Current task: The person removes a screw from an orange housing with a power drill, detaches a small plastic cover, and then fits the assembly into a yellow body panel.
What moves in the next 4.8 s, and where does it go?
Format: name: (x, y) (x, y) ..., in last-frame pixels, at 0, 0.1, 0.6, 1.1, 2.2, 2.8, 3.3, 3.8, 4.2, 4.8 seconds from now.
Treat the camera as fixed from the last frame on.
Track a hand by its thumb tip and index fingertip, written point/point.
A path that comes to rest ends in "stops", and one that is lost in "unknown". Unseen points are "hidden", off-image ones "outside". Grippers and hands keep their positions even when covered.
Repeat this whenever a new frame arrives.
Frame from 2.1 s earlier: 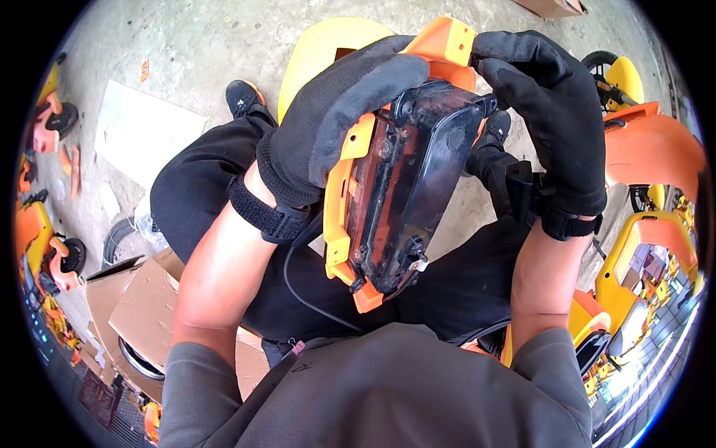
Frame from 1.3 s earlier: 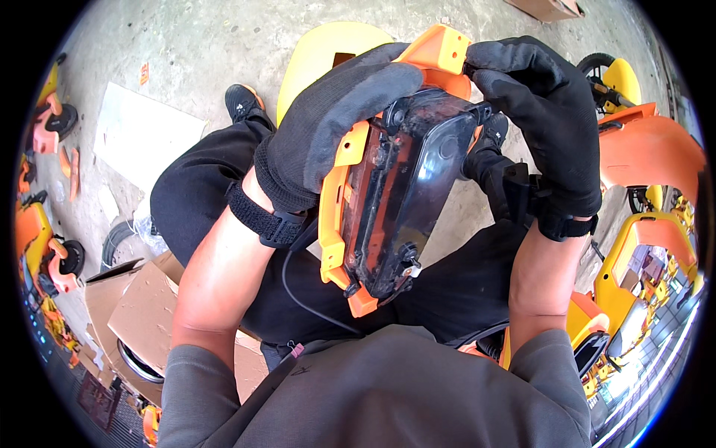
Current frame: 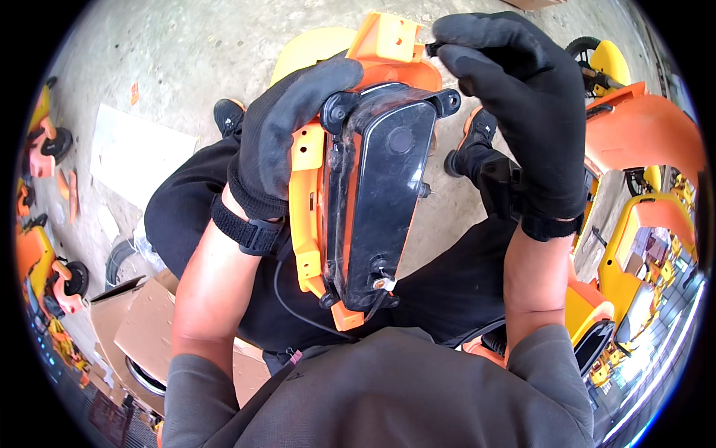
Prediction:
small black fastener clip: (432, 49) (427, 54) (427, 58) (425, 65) (433, 77) (432, 66) (424, 58) hidden hidden hidden
left hand: (361, 148)/(363, 75) (359, 143)/(361, 75) (354, 156)/(363, 82) (357, 159)/(347, 82) (356, 90)/(396, 67) (351, 91)/(388, 67) (322, 75)/(373, 61) (314, 72)/(381, 62) (315, 78)/(376, 69) (324, 89)/(376, 75)
right hand: (462, 60)/(451, 35) (455, 62)/(444, 36) (449, 71)/(436, 44) (452, 79)/(437, 55) (452, 93)/(438, 65) (452, 78)/(437, 52) (445, 67)/(432, 44) (437, 80)/(428, 61) (440, 79)/(431, 60) (453, 69)/(445, 38)

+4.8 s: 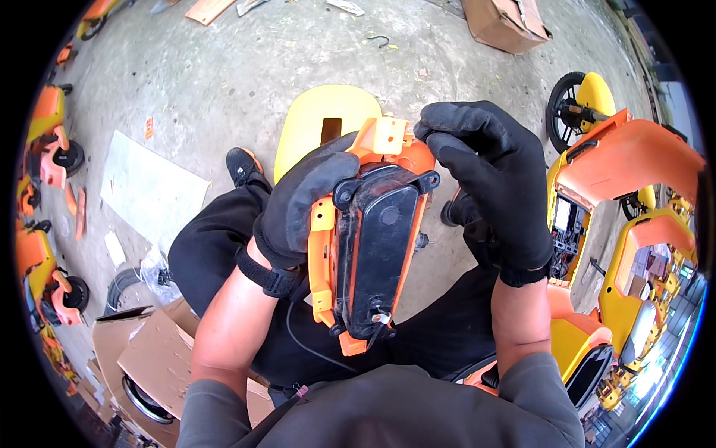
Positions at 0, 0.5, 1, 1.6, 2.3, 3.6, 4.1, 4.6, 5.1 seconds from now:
orange headlight housing assembly: (367, 243) (369, 241) (370, 241) (374, 240) (370, 242) (365, 242) (364, 228) (326, 187) (421, 165)
left hand: (335, 163)/(377, 149) (360, 190)/(384, 151) (368, 219)/(369, 160) (370, 217)/(375, 164) (373, 214)/(372, 157) (352, 184)/(373, 154) (350, 180)/(373, 143) (307, 126)/(315, 121) (398, 119)/(398, 123)
right hand: (439, 146)/(433, 118) (433, 147)/(430, 122) (435, 143)/(431, 120) (442, 145)/(425, 131) (437, 136)/(423, 126) (425, 138)/(414, 130) (431, 116)/(423, 110) (496, 100)/(488, 85) (544, 126)/(540, 115)

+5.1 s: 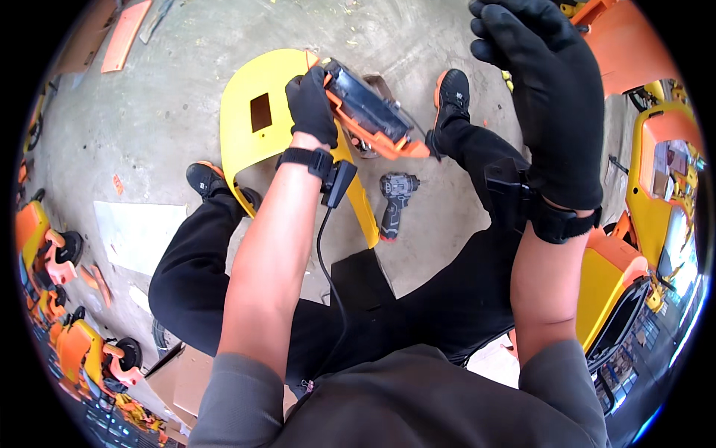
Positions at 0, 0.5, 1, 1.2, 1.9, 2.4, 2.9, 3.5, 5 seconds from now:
orange headlight housing assembly: (367, 110) (319, 86) (238, 171) (246, 186) (272, 189) (291, 179) (332, 177) (338, 181) (288, 206)
small black fastener clip: hidden hidden hidden (379, 97) (361, 93) hidden hidden hidden (348, 124)
left hand: (318, 70)/(321, 74) (279, 72)/(270, 52) (208, 148)/(198, 108) (226, 167)/(211, 125) (265, 191)/(270, 105) (312, 207)/(303, 118) (346, 208)/(332, 124) (350, 213)/(334, 128) (274, 213)/(291, 128)
right hand: (489, 8)/outside (464, 48)/(459, 34) (378, 86)/(374, 73) (381, 109)/(373, 88) (368, 105)/(348, 80) (365, 116)/(345, 95) (387, 109)/(371, 97) (382, 104)/(371, 105) (369, 143)/(354, 103)

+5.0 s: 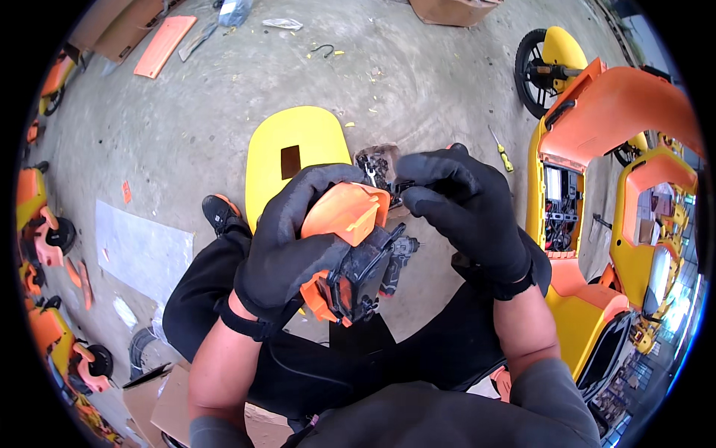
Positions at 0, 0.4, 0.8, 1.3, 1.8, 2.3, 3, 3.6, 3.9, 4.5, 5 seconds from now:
orange headlight housing assembly: (351, 241) (356, 237) (358, 237) (361, 234) (368, 234) (358, 224) (395, 214) (370, 207) (382, 190) (392, 189) (392, 189)
small black fastener clip: (399, 187) (396, 207) (395, 208) (396, 206) (402, 206) (399, 194) hidden hidden hidden hidden hidden
left hand: (344, 243)/(357, 182) (358, 262)/(363, 183) (355, 260)/(366, 179) (360, 262)/(367, 182) (370, 270)/(372, 179) (362, 241)/(360, 172) (397, 175)/(388, 161) (364, 172)/(352, 171) (363, 169)/(360, 163) (357, 218)/(366, 208) (286, 222)/(303, 197)
right hand: (413, 203)/(406, 173) (407, 225)/(412, 195) (408, 223)/(408, 193) (406, 223)/(413, 197) (411, 224)/(415, 200) (412, 205)/(415, 186) (502, 152)/(503, 138) (429, 202)/(431, 182) (418, 198)/(420, 181) (363, 220)/(370, 210) (382, 173)/(375, 169)

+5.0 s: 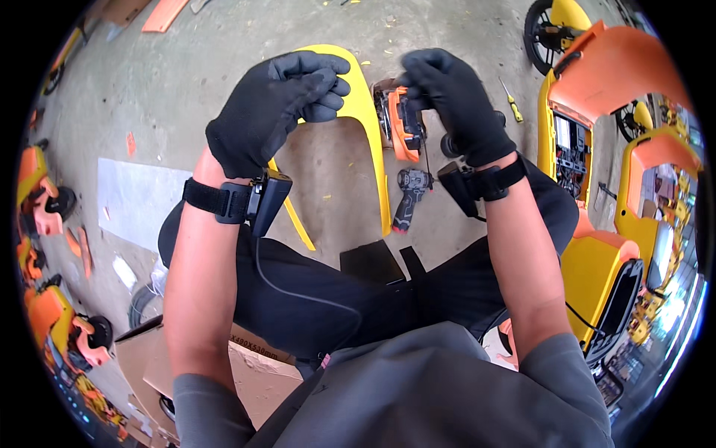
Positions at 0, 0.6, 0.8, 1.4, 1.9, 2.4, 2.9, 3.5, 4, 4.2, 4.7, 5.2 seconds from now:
orange headlight housing assembly: (405, 123) (405, 123) (402, 122) (408, 130) (476, 50) (488, 44) (500, 51) (461, 50) (404, 79) (396, 86) (360, 100) (330, 70)
left hand: (329, 83)/(343, 72) (269, 67)/(286, 58) (270, 74)/(290, 67) (291, 77)/(305, 73) (352, 84)/(359, 86) (390, 119)/(391, 121) (387, 102)/(384, 96) (342, 107)/(341, 104) (333, 139)/(331, 144) (358, 103)/(368, 101) (369, 101)/(373, 87) (306, 49)/(325, 42)
right hand: (413, 70)/(406, 68) (439, 155)/(449, 158) (397, 122)/(425, 112) (404, 126)/(413, 119) (487, 50)/(477, 43) (502, 51)/(491, 38) (509, 54)/(500, 41) (465, 57)/(466, 37) (413, 97)/(415, 56) (406, 106)/(404, 63) (392, 105)/(391, 71) (407, 71)/(382, 69)

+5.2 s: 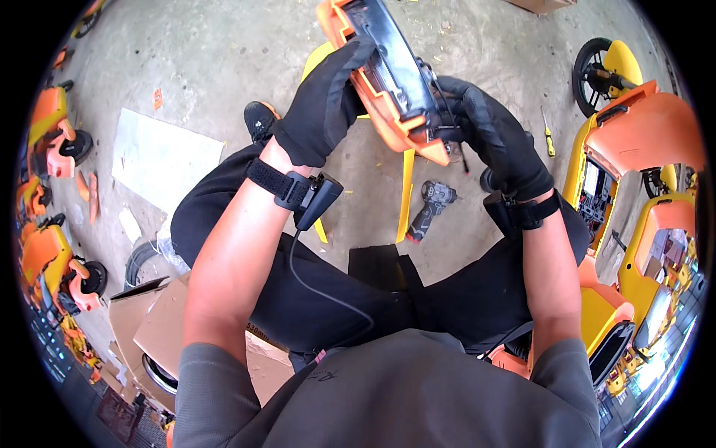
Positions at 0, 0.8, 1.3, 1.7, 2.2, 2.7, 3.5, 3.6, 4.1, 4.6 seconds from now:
orange headlight housing assembly: (386, 76) (356, 106) (390, 135) (396, 153) (384, 174) (362, 157) (289, 168) (270, 165) (177, 221) hidden
yellow body panel: (318, 62) (318, 62) (318, 62) (318, 62) (318, 62) (318, 62) (353, 99) (356, 84) hidden (253, 431)
left hand: (365, 47)/(386, 43) (345, 83)/(358, 88) (299, 97)/(330, 103) (336, 121)/(353, 118) (361, 158)/(369, 149) (333, 144)/(341, 130) (283, 156)/(262, 147) (259, 162)/(241, 148) (123, 246)/(141, 187) (145, 247)/(149, 216)
right hand: (464, 97)/(437, 85) (381, 165)/(408, 105) (446, 166)/(438, 135) (449, 175)/(436, 145) (417, 186)/(409, 167) (445, 129)/(435, 128) (381, 102)/(372, 99) (387, 86)/(379, 79) unknown

